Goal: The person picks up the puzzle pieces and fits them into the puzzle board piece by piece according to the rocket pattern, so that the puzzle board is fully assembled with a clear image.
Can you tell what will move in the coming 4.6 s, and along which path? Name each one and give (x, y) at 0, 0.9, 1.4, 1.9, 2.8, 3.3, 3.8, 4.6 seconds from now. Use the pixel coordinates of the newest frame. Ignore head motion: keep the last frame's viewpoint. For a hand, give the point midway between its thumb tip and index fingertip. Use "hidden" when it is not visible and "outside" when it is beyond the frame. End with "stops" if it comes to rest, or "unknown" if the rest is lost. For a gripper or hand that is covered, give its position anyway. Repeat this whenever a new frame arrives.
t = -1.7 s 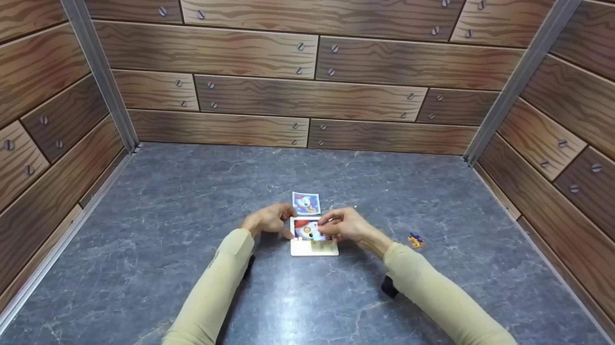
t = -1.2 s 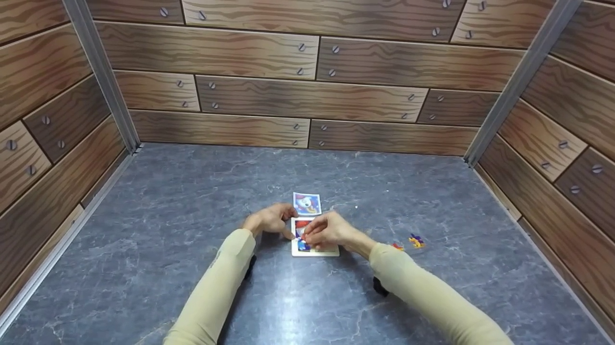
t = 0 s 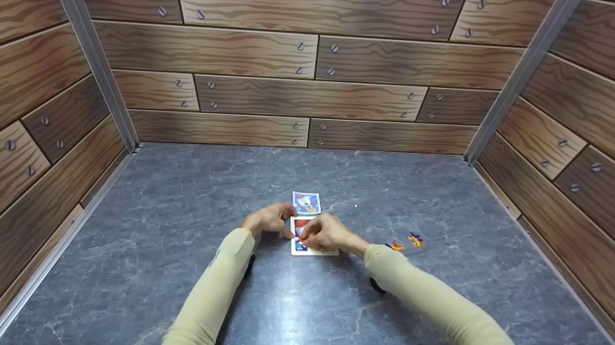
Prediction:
right hand: (313, 245) (309, 246) (307, 249) (309, 247) (324, 236) (354, 235) (378, 241) (398, 247)

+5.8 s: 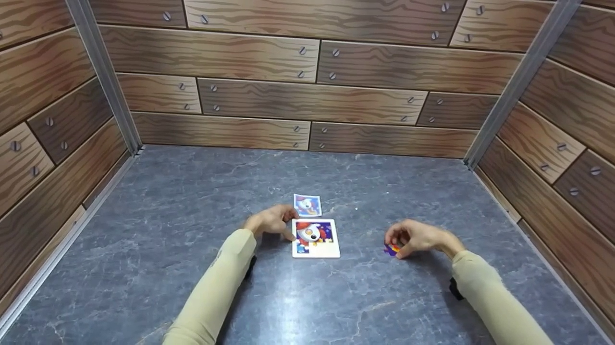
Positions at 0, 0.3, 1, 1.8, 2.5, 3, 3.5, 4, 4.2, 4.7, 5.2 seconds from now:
purple and orange puzzle piece: (392, 249) (392, 249) (392, 249) (382, 249) (354, 245) (339, 245) (327, 244) (315, 247) stops
right hand: (398, 254) (399, 254) (399, 253) (387, 246) (363, 243) (350, 243) (338, 243) (327, 246) stops

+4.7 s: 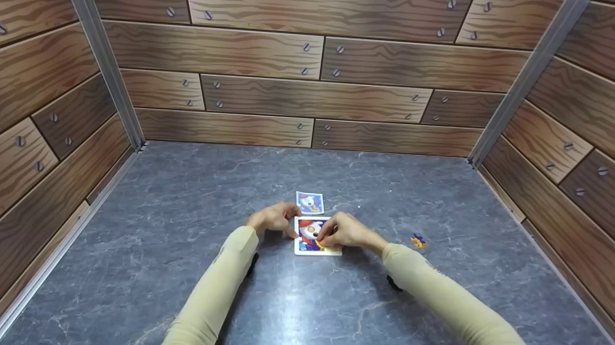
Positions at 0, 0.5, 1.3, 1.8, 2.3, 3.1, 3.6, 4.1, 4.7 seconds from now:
right hand: (329, 245) (326, 245) (327, 245) (341, 238) (364, 238) (405, 240) (416, 242) stops

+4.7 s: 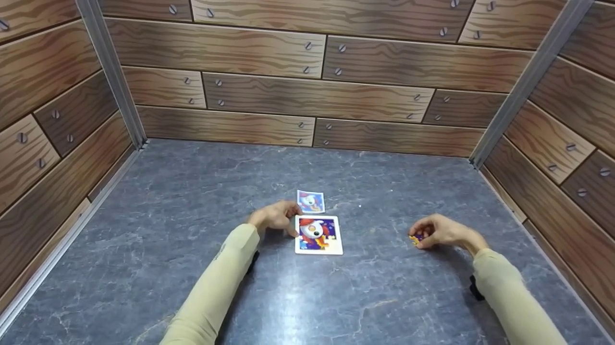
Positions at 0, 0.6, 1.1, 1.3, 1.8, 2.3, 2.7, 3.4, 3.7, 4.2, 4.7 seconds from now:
yellow and purple puzzle piece: (418, 238) (417, 237) (409, 235) (404, 234) (378, 232) (364, 235) (354, 237) (334, 242) (329, 242) stops
right hand: (419, 243) (420, 243) (413, 237) (406, 233) (382, 231) (370, 232) (361, 234) (344, 240) (339, 240) stops

